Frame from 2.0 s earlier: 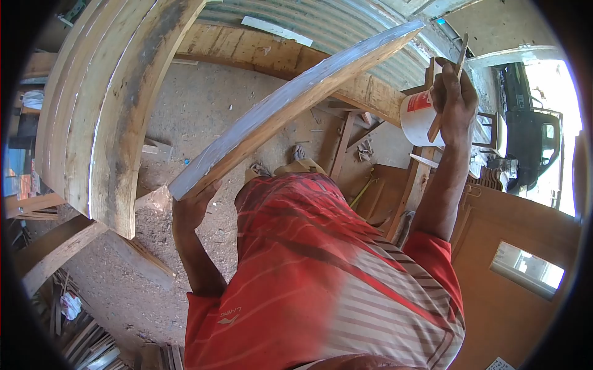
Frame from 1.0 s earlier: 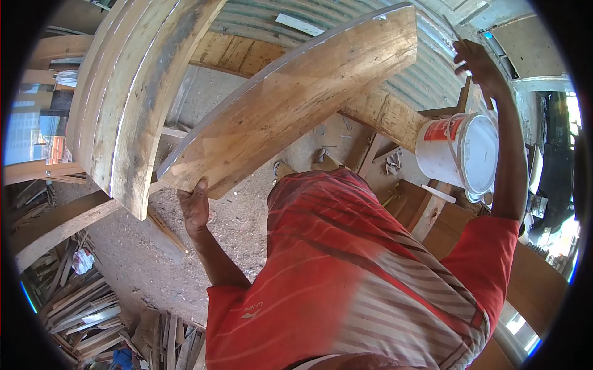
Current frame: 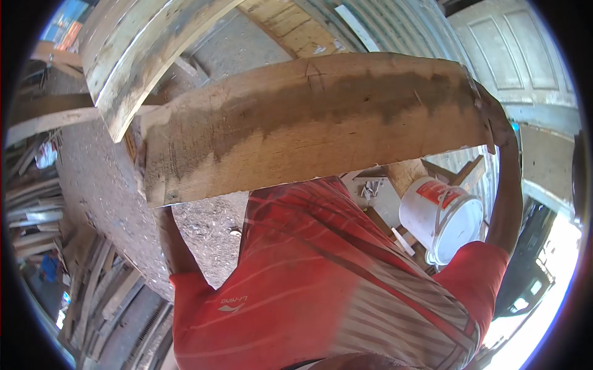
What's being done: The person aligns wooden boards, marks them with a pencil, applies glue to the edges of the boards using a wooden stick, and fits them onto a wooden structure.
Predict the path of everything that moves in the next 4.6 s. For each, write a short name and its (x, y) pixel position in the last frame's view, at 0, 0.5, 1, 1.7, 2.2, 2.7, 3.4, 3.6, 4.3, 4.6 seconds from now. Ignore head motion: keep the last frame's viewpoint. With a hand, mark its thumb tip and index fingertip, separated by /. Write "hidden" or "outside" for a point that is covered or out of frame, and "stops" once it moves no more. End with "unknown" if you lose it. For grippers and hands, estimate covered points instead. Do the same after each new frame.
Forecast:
light wooden plank with dark stain: (320, 120) (259, 73) (268, 15) outside (278, 6) (271, 9) (269, 16) (270, 17) (274, 11) (271, 15)
thin wooden glue stick: (484, 116) (446, 49) outside outside outside stops
left hand: (162, 165)/(152, 142) (157, 142)/(157, 121) (176, 112)/(177, 85) (164, 106)/(159, 100) (161, 90)/(168, 98) (160, 85)/(167, 95) (163, 89)/(169, 97) (160, 95)/(166, 98) (158, 80)/(168, 86) (159, 82)/(164, 86)
right hand: (475, 98)/(463, 85) (430, 39)/(428, 42) outside outside outside outside outside outside outside outside

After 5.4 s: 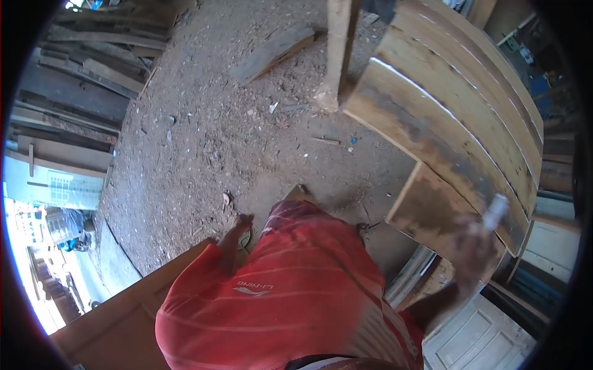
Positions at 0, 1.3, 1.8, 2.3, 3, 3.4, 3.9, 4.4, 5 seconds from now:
thin wooden glue stick: (486, 229) (275, 54) (255, 74) (227, 54) (167, 17) (133, 22) (150, 72) (129, 50) (95, 61)
dark grey weathered plank: (271, 55) (271, 55) (266, 56) (261, 38) (160, 28) (135, 53) (132, 52) (136, 15) (144, 23)
left hand: (255, 215)/(251, 223) (268, 71)/(269, 78) (201, 108)/(200, 113) (164, 110)/(164, 112) (149, 35)/(149, 22) (130, 59)/(134, 55) (126, 57)/(131, 54) (114, 30)/(126, 29) (146, 19)/(160, 28)
right hand: (469, 225)/(465, 220) (266, 51)/(270, 56) (257, 64)/(261, 67) (260, 36)/(273, 41) (164, 17)/(172, 14) (132, 24)/(136, 16) (155, 54)/(162, 60) (129, 36)/(141, 33) (96, 51)/(106, 47)

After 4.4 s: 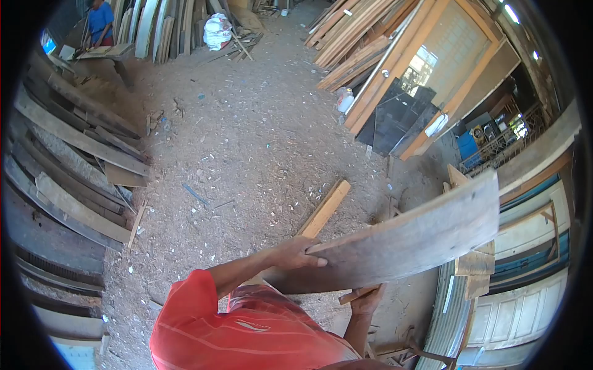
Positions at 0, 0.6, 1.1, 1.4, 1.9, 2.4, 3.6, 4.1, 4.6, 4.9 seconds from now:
thin wooden glue stick: (359, 293) (438, 326) (440, 347) (444, 343) (448, 333) (458, 338) (469, 331) (469, 327) (485, 317) (497, 312)
dark grey weathered plank: (389, 248) (441, 278) (460, 313) (466, 316) (464, 309) (469, 319) (475, 315) (472, 313) (461, 313) (464, 313)
left hand: (325, 264)/(322, 253) (424, 265)/(419, 269) (453, 294)/(445, 289) (465, 292)/(454, 295) (470, 283)/(459, 287) (480, 292)/(469, 304) (464, 313)/(459, 312) stops
right hand: (387, 281)/(376, 269) (440, 318)/(434, 310) (446, 338)/(442, 334) (449, 336)/(446, 334) (454, 327)/(450, 325) (463, 331)/(461, 332) (474, 325)/(469, 327) (473, 321)/(468, 322) (484, 314)/(480, 316) (499, 307)/(496, 308)

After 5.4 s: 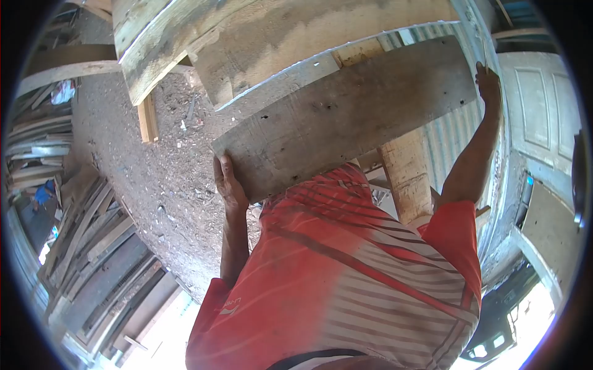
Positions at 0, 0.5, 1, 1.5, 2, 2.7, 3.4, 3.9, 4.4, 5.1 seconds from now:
thin wooden glue stick: (485, 65) (478, 55) (478, 51) (478, 48) (475, 48) (477, 51) (475, 51) (476, 50) (500, 108) (438, 265)
dark grey weathered plank: (347, 116) (360, 102) (364, 93) (367, 93) (357, 93) (366, 89) (370, 86) (370, 88) (371, 117) (324, 140)
left hand: (221, 156)/(224, 146) (235, 137)/(228, 127) (236, 133)/(229, 125) (237, 135)/(229, 129) (232, 135)/(226, 127) (234, 132)/(229, 122) (231, 133)/(235, 125) (230, 132)/(239, 127) (207, 190)/(196, 158) (203, 180)/(194, 151)
right hand: (478, 60)/(477, 71) (469, 51)/(474, 62) (469, 46)/(472, 59) (469, 44)/(472, 57) (468, 47)/(472, 44) (467, 46)/(472, 55) (467, 46)/(470, 60) (470, 47)/(472, 58) (511, 96)/(494, 97) (422, 269)/(449, 256)

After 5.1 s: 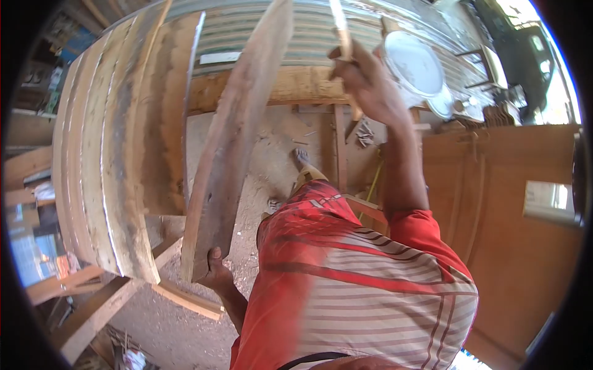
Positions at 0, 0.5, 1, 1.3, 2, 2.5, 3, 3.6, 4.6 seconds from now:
thin wooden glue stick: (347, 51) (433, 59) (437, 63) (411, 63) (434, 74) (447, 91) (446, 88) (375, 101) (373, 64)
dark grey weathered plank: (230, 139) (239, 114) (227, 112) (236, 117) (243, 136) (284, 157) (293, 152) (294, 161) (295, 147)
left hand: (214, 247)/(192, 240) (243, 239)/(232, 235) (253, 231)/(241, 230) (251, 236)/(239, 236) (248, 256)/(237, 253) (270, 261)/(253, 251) (276, 260)/(255, 246) (278, 261)/(259, 247) (270, 258)/(250, 244)
right hand: (343, 67)/(343, 41) (445, 66)/(442, 65) (418, 70)/(413, 69) (405, 79)/(409, 79) (445, 78)/(444, 82) (446, 86)/(441, 91) (445, 86)/(437, 82) (374, 106)/(372, 106) (379, 70)/(375, 63)

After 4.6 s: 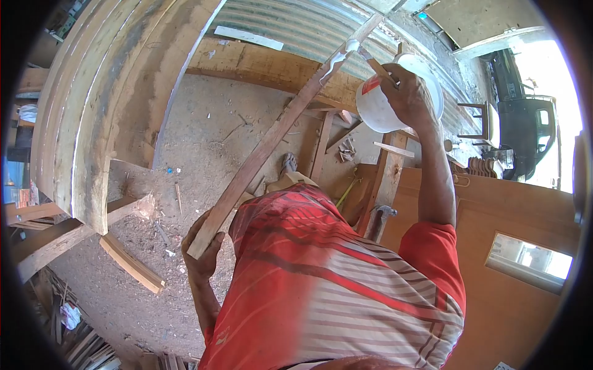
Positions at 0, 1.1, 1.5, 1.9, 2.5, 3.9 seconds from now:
thin wooden glue stick: (382, 72) (379, 60) (386, 50) (383, 45) (387, 37) (394, 30)
dark grey weathered plank: (280, 129) (261, 138) stops
left hand: (223, 235)/(206, 215) (196, 250)/(180, 234) (193, 247)/(179, 233) (192, 243)/(177, 232) (188, 242)/(175, 235) (187, 240)/(176, 235)
right hand: (386, 79)/(383, 73) (383, 69)/(381, 57) (396, 63)/(385, 44) (394, 56)/(382, 40) (396, 43)/(386, 29) (404, 40)/(393, 25)

